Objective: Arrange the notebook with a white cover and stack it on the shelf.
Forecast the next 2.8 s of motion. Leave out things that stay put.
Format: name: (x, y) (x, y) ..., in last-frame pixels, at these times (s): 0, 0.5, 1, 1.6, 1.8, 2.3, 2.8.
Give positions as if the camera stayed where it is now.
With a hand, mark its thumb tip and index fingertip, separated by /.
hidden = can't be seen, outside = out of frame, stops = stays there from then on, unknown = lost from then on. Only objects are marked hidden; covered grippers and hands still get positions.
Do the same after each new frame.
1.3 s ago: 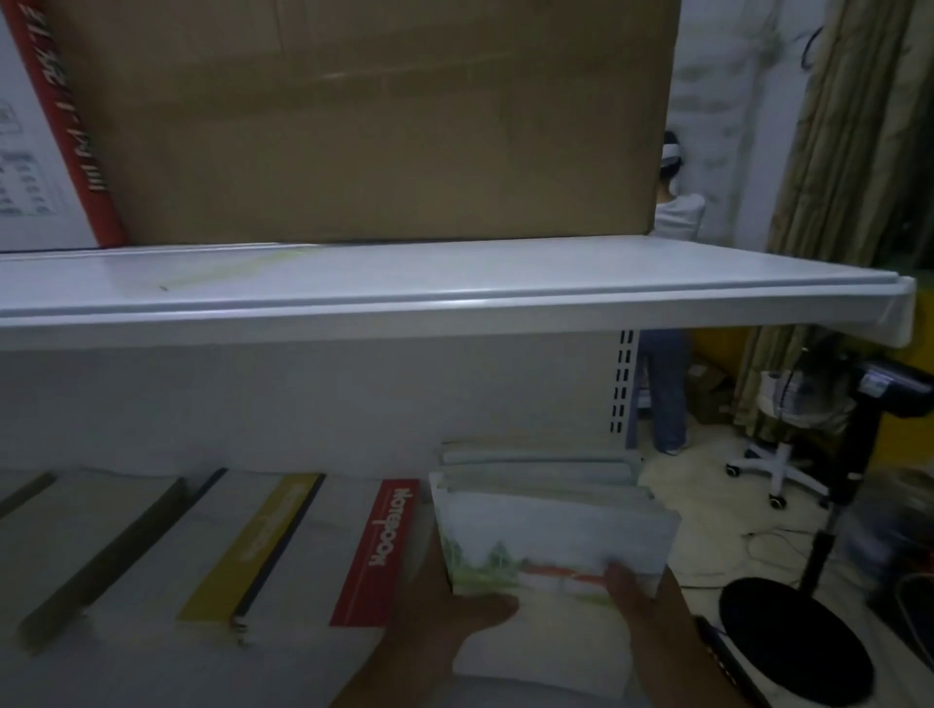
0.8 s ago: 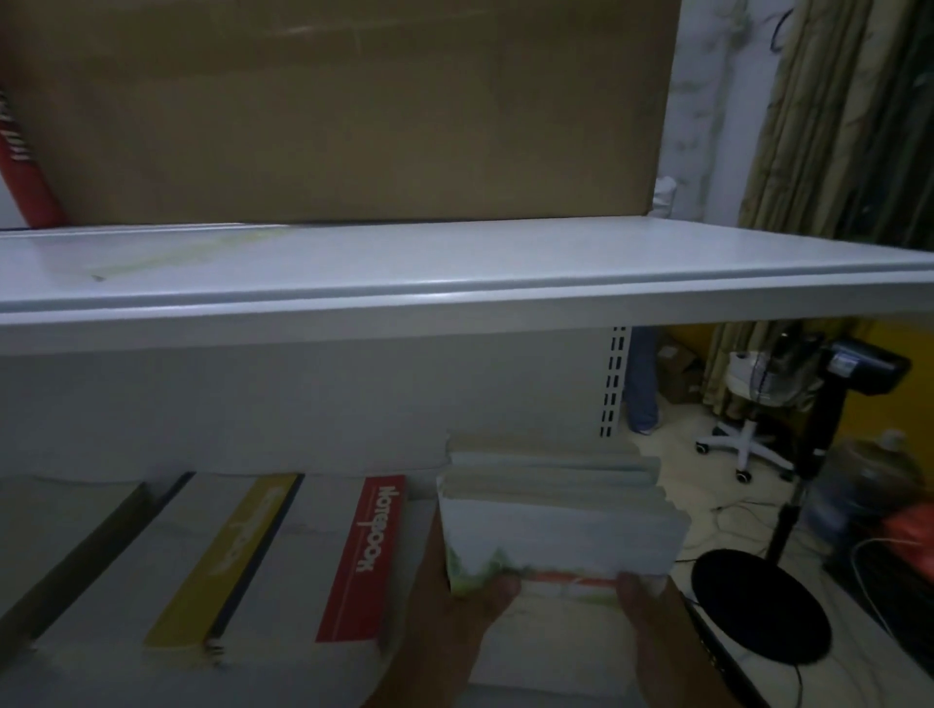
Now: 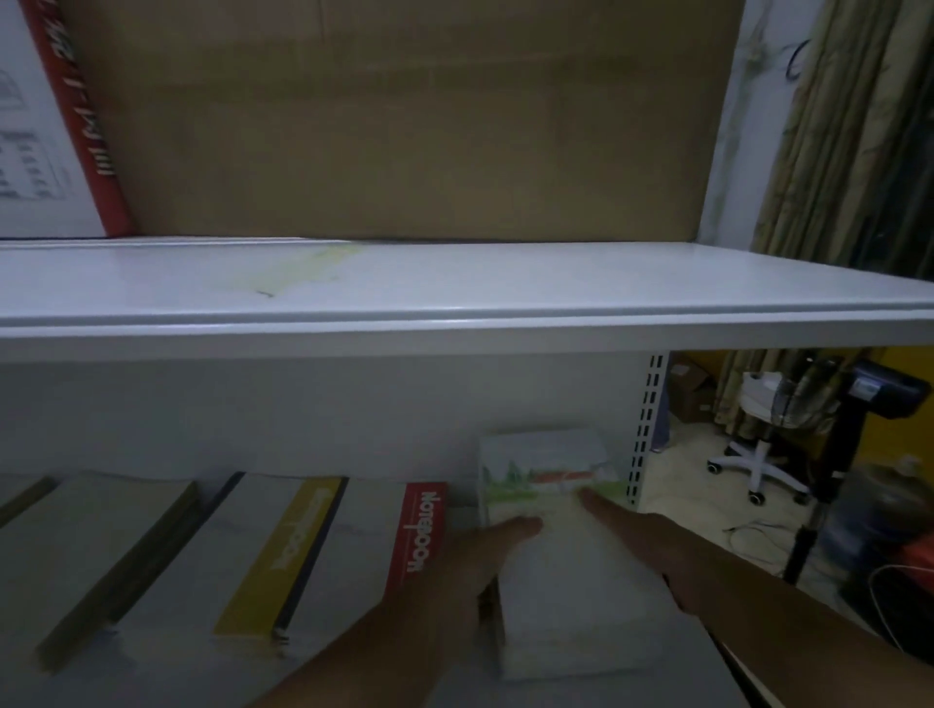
left hand: (552, 528)/(545, 541) (525, 650)/(497, 522) (534, 653)/(498, 524) (540, 657)/(539, 550) (537, 624)/(538, 533) (502, 652)/(527, 547) (504, 641)/(502, 541)
right hand: (575, 488)/(580, 532) (601, 492)/(584, 524) (641, 526)/(596, 532) (616, 644)/(597, 547) (624, 633)/(600, 576) (629, 660)/(616, 572) (632, 655)/(619, 592)

